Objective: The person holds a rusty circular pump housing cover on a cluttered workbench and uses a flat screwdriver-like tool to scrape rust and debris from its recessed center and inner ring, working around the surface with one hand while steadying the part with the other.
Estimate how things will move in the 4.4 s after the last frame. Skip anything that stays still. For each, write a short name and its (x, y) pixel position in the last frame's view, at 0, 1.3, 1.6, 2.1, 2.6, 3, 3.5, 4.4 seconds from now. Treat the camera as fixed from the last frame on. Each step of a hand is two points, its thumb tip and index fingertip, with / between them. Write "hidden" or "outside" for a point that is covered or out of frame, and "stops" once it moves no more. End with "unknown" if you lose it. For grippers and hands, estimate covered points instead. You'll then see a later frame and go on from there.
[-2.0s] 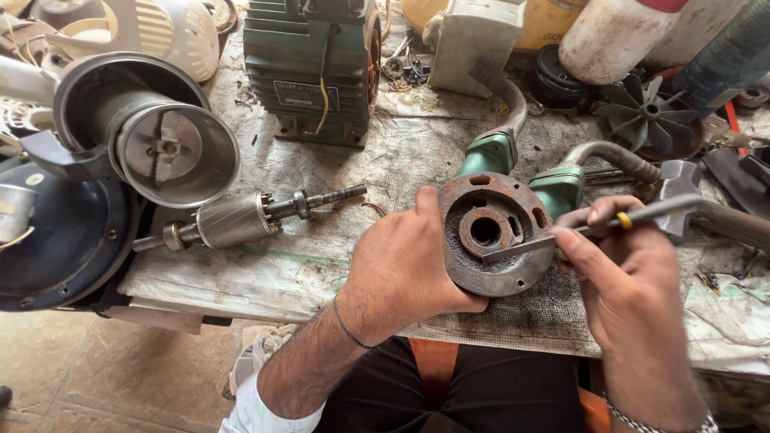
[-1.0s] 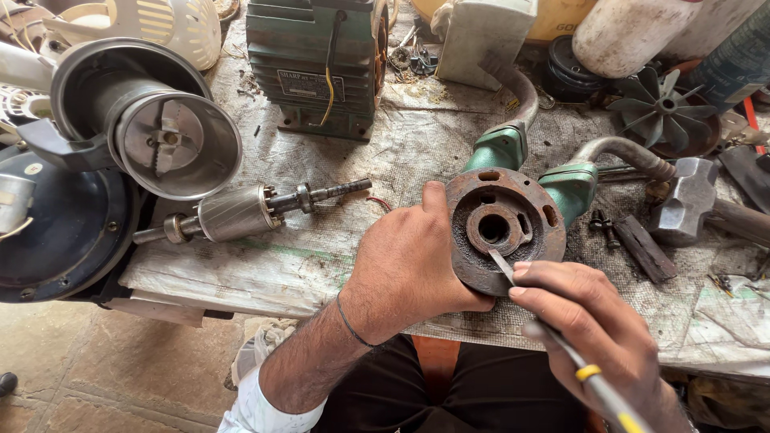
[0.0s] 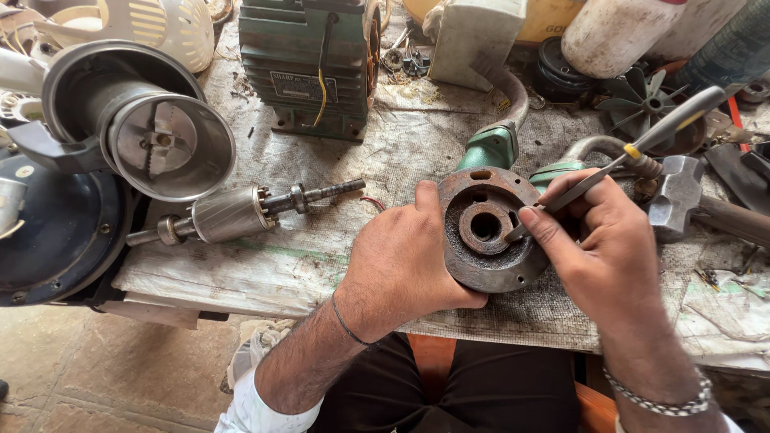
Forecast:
flat file with grey and yellow handle: (615, 165) (611, 156) (590, 163) (611, 154) (594, 174) (598, 170) (606, 164) (619, 170)
right hand: (526, 215)/(542, 200) (524, 211)/(539, 197) (511, 226)/(524, 209) (524, 209)/(538, 197) (510, 223)/(527, 208) (511, 220)/(528, 207) (522, 220)/(535, 209) (524, 217)/(543, 204)

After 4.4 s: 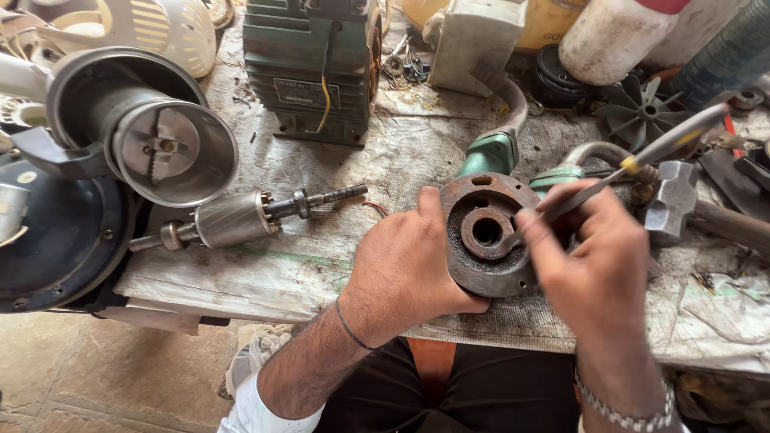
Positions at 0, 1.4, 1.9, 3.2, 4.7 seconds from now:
flat file with grey and yellow handle: (616, 174) (618, 191) (664, 206) (676, 221) (674, 227)
rusty round pump housing with green pipe fittings: (496, 229) (494, 226) (520, 247) stops
left hand: (490, 307)/(431, 210) (477, 299)/(444, 154) (529, 344)/(461, 190) (516, 347)/(458, 197) (515, 349)/(459, 194)
right hand: (523, 221)/(542, 208) (519, 222)/(539, 216) (553, 232)/(576, 230) (553, 242)/(579, 240) (553, 246)/(579, 243)

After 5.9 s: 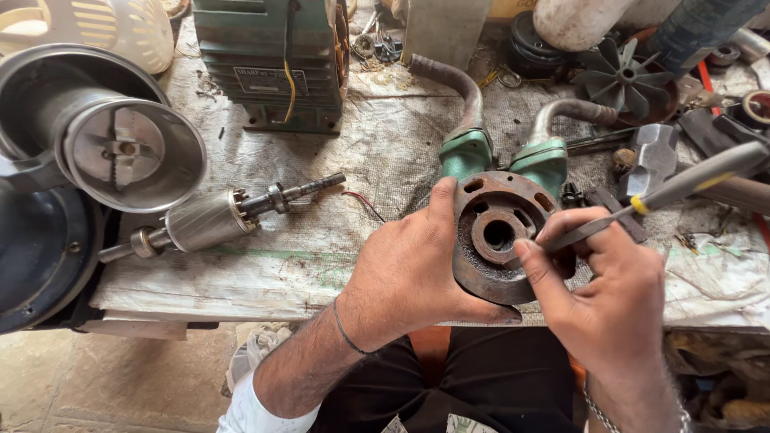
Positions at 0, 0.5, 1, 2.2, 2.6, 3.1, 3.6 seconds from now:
flat file with grey and yellow handle: (626, 212) (654, 199) (645, 186) (638, 224) (637, 233) (626, 202) (641, 221)
right hand: (526, 241)/(548, 235) (543, 230)/(565, 226) (536, 221)/(555, 215) (541, 231)/(526, 209) (539, 231)/(524, 227) (546, 230)/(536, 219) (551, 235)/(538, 224)

